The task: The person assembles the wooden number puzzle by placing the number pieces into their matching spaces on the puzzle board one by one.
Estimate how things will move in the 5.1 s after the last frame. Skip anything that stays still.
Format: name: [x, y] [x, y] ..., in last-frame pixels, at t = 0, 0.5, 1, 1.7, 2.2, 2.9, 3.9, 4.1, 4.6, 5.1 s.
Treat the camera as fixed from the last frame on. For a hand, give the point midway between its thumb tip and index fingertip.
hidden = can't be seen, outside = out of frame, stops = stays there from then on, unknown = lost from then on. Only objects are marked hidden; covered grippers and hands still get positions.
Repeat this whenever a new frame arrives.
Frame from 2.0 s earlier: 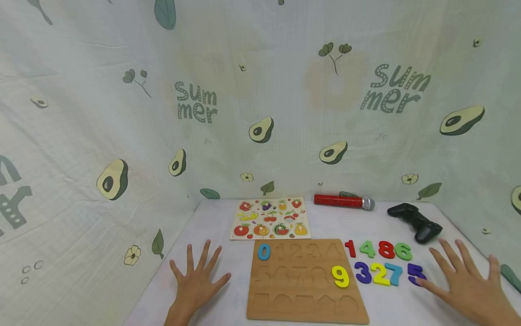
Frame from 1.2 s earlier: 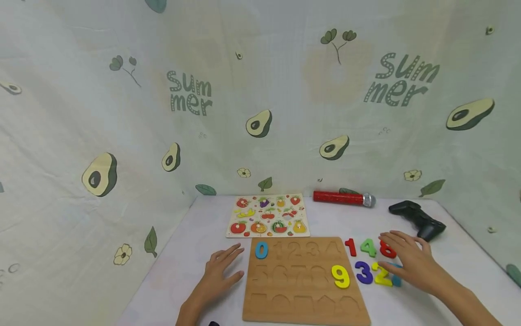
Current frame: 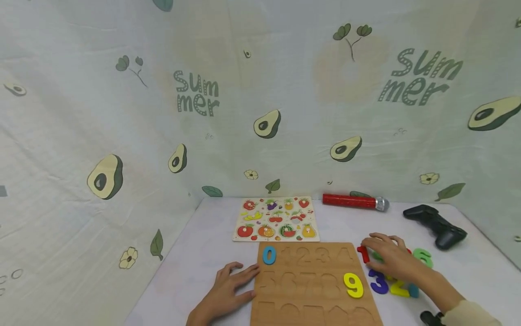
red number 1 piece: [364, 254] [365, 253] [353, 251] [327, 251] [313, 252] [299, 254] [288, 256] stops
right hand: [367, 261] [367, 262] [354, 260] [329, 257] [315, 258] [300, 259] [289, 263] [288, 263] [289, 262] [303, 266]

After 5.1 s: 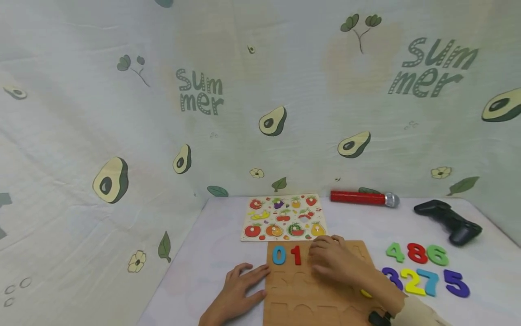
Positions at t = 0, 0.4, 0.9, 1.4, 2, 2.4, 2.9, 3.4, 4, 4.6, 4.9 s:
yellow number 2 piece: [413, 282] [413, 282] [413, 282] [413, 282] [413, 282] [413, 282] [413, 282] [416, 283] [414, 279] [396, 273] [387, 269]
right hand: [314, 266] [333, 268] [354, 274] [368, 276] [386, 282] [393, 284] [406, 286] [413, 291] [411, 288] [396, 281] [385, 277]

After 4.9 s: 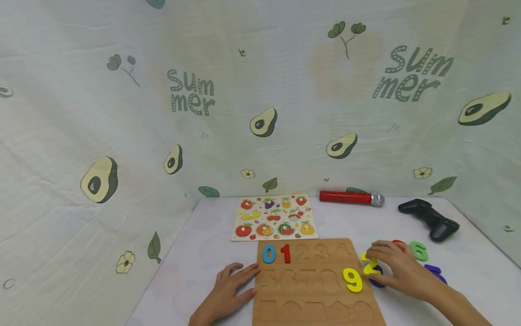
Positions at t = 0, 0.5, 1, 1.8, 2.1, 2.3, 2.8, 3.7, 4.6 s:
yellow number 2 piece: [370, 264] [357, 260] [339, 256] [318, 253] [314, 253] [312, 253] [306, 252] stops
right hand: [370, 272] [355, 269] [339, 264] [318, 261] [314, 260] [311, 261] [306, 259] [303, 260] [336, 267]

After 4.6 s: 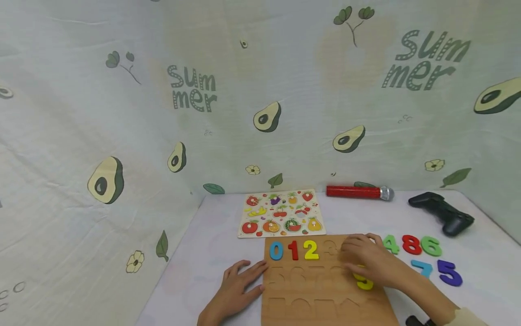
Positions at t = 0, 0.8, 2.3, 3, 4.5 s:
purple number 3 piece: hidden [389, 271] [384, 263] [370, 253] [339, 248]
right hand: [345, 265] [375, 274] [387, 273] [371, 263] [339, 255]

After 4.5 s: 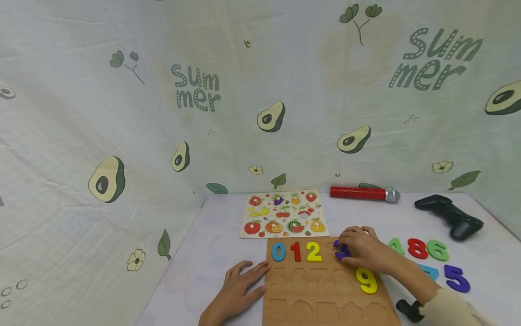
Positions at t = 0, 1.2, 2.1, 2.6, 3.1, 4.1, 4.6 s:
green number 4 piece: [395, 243] [395, 243] [395, 243] [395, 243] [394, 249] [389, 248] [379, 248]
right hand: [342, 257] [340, 260] [372, 275] [386, 268] [393, 258] [391, 256] [380, 256]

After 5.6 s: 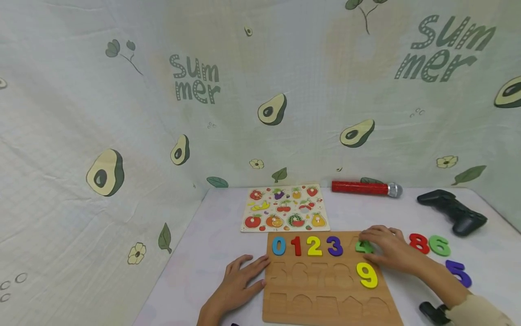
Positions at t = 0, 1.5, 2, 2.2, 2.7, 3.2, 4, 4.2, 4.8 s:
purple number 5 piece: [458, 273] [458, 273] [458, 273] [458, 273] [458, 273] [458, 273] [462, 278] [458, 279] [438, 279]
right hand: [364, 254] [381, 254] [400, 258] [409, 260] [432, 269] [453, 276] [462, 283] [458, 283] [437, 284]

